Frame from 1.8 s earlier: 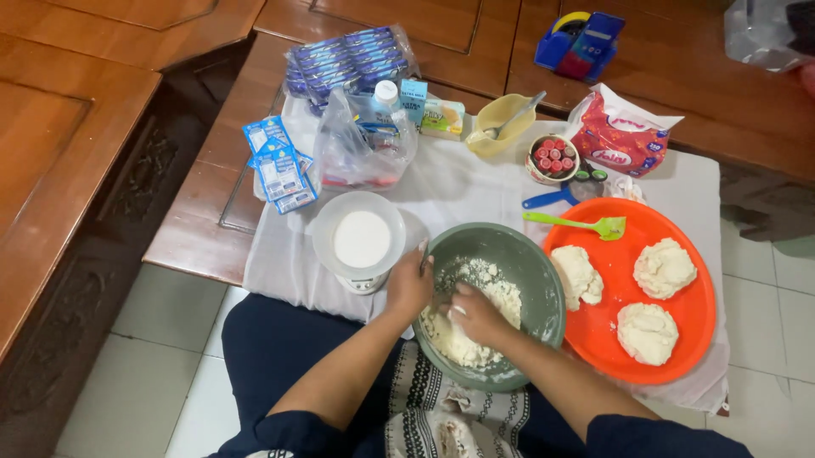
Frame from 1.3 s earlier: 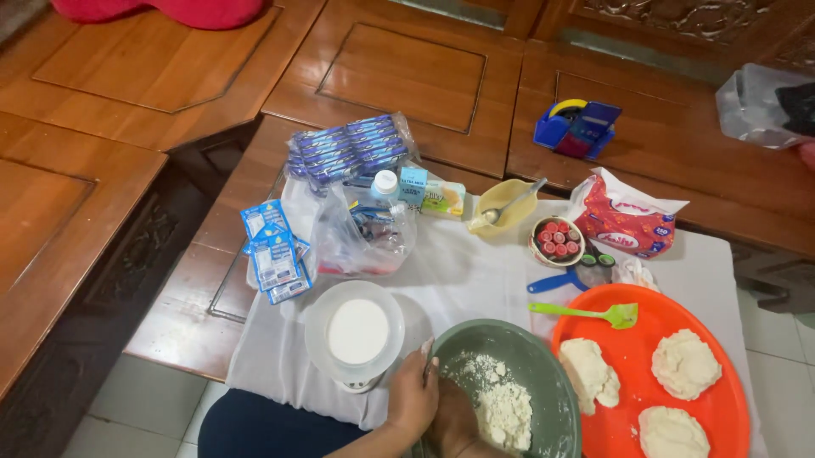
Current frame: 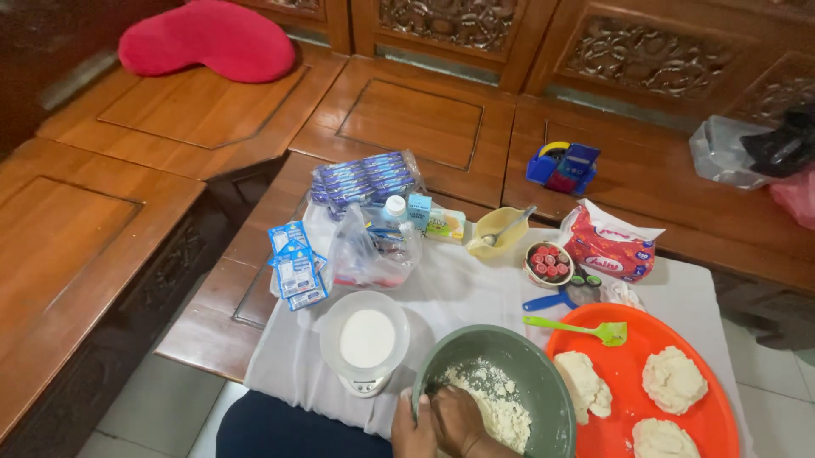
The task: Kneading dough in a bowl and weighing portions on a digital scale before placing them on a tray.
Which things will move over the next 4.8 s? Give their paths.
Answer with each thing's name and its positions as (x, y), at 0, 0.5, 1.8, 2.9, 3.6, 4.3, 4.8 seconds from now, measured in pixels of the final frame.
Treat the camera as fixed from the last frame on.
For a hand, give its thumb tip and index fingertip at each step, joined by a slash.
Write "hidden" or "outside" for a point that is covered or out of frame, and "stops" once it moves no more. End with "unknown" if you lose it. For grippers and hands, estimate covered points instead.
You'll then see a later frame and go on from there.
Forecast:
green mixing bowl: (494, 401) (497, 419) (493, 417) (493, 410) (487, 425) (489, 408) (489, 432)
lump of white dough: (497, 420) (494, 438) (486, 431) (484, 424) (458, 451) (480, 411) (453, 438)
left hand: (423, 396)/(416, 383) (427, 383)/(424, 371) (427, 381)/(423, 366) (430, 371)/(427, 354) (420, 381)/(413, 373) (425, 366)/(416, 360) (427, 377)/(420, 366)
right hand: (424, 408)/(432, 411) (431, 442)/(429, 435) (424, 425)/(422, 415) (430, 438)/(426, 416) (434, 401)/(443, 403) (419, 424)/(422, 420) (448, 413)/(455, 400)

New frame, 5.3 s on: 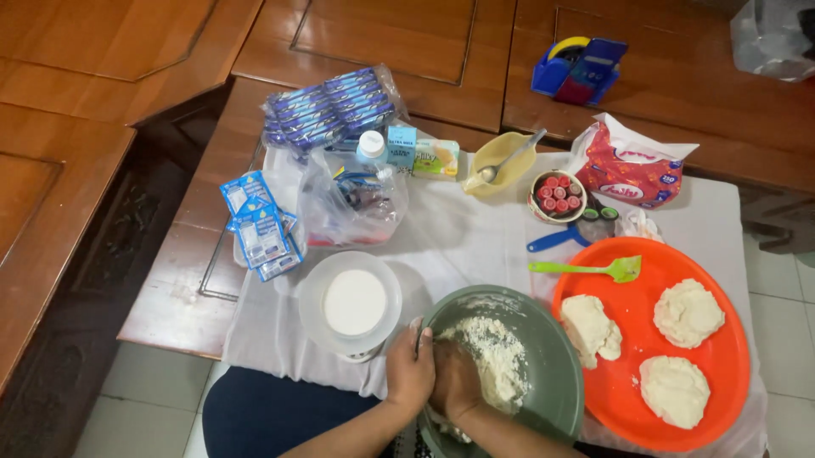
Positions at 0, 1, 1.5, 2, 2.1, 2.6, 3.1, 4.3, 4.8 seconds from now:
lump of white dough: (484, 369) (490, 363) (483, 374) (463, 369) (464, 368) (501, 361) (500, 359) (347, 291) (346, 296)
white plastic dough scraper: hidden hidden hidden (481, 374) (476, 370) (519, 365) (516, 372) (380, 284) (513, 353)
left hand: (425, 335)/(422, 322) (428, 329)/(426, 315) (424, 331)/(417, 317) (421, 349)/(409, 333) (422, 348)/(410, 331) (429, 374)/(418, 346) (429, 368)/(415, 344) (432, 368)/(419, 342) (429, 375)/(412, 342)
right hand: (425, 356)/(425, 359) (422, 377)/(425, 367) (427, 357)/(433, 353) (474, 371)/(474, 335) (479, 370)/(478, 337) (517, 367)/(529, 342) (513, 365)/(528, 337) (370, 282)/(383, 258) (507, 348)/(508, 324)

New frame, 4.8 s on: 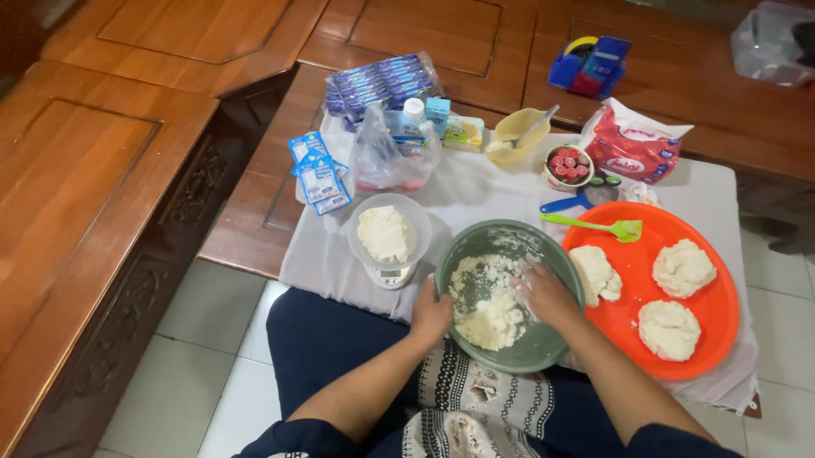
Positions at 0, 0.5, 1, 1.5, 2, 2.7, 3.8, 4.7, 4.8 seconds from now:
green mixing bowl: (509, 295) (502, 290) (509, 290) (506, 294) (503, 300) (508, 298) (500, 300) (498, 306) (492, 305)
lump of crumbly white dough: (490, 321) (477, 322) (479, 315) (481, 318) (477, 325) (485, 324) (476, 328) (473, 333) (469, 334)
white plastic dough scraper: (522, 293) (469, 308) (522, 285) (517, 277) (513, 294) (508, 320) hidden hidden hidden
left hand: (450, 294)/(435, 274) (439, 288)/(430, 268) (444, 292)/(432, 286) (511, 213)/(507, 213) (509, 221)/(505, 225) (507, 222)/(511, 218) (500, 223)/(505, 223) stops
right hand: (517, 286)/(518, 269) (453, 296)/(450, 286) (519, 273)/(508, 268) (514, 257)/(512, 263) (453, 269)/(454, 268) (483, 253)/(490, 251) (457, 286)/(452, 285) (449, 270)/(448, 263) (434, 296)/(432, 288)

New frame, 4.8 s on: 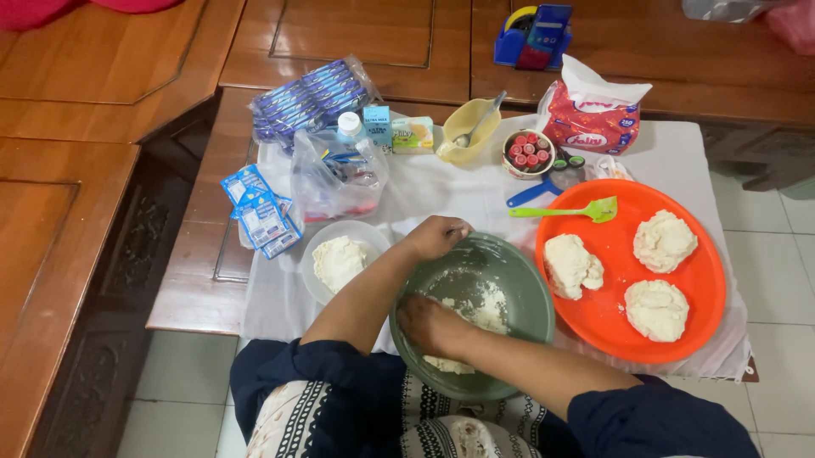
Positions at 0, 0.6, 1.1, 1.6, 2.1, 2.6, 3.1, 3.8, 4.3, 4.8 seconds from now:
green mixing bowl: (472, 316) (471, 312) (472, 314) (472, 310) (487, 291) (496, 310) (492, 305) (485, 310) stops
lump of crumbly white dough: (453, 349) (451, 337) (451, 341) (455, 334) (457, 289) (458, 328) (459, 323) (464, 358) (466, 350) (462, 331)
white plastic dough scraper: hidden (469, 303) (463, 321) (491, 313) (513, 284) (497, 305) (487, 302) (467, 326) (454, 342) (464, 340)
left hand: (465, 231)/(471, 229) (465, 228)/(470, 226) (465, 233)/(466, 221) (412, 337)/(401, 338) (416, 319)/(415, 311) (432, 297)/(421, 292) (424, 323)/(408, 282) (414, 317)/(402, 278) stops
right hand: (408, 320)/(406, 311) (456, 276)/(459, 270) (456, 319)/(463, 318) (486, 296)/(487, 297) (505, 274)/(512, 267) (488, 296)/(493, 296) (473, 292)/(478, 292) (426, 333)/(430, 328) (439, 315)/(446, 322) (424, 343)/(427, 334)

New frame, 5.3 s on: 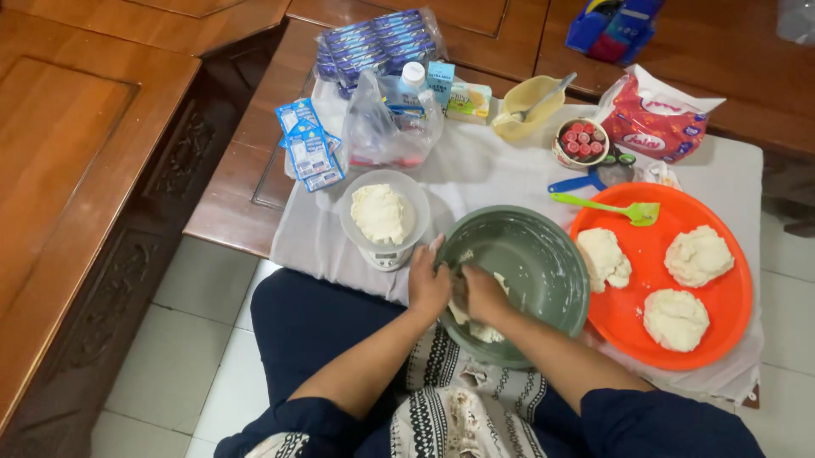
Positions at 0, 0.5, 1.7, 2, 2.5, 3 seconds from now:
lump of crumbly white dough: (479, 310) (493, 292) (429, 201) (388, 203) stops
white plastic dough scraper: (490, 309) (502, 309) (445, 202) (409, 198) (425, 199) (441, 199)
left hand: (441, 268)/(442, 233) (438, 268)/(437, 236) (451, 278)/(441, 267) stops
right hand: (459, 290)/(459, 280) (499, 305)/(504, 278) (433, 201)/(446, 179) (394, 206)/(404, 180) (389, 211)/(396, 184) (427, 197)/(440, 186)

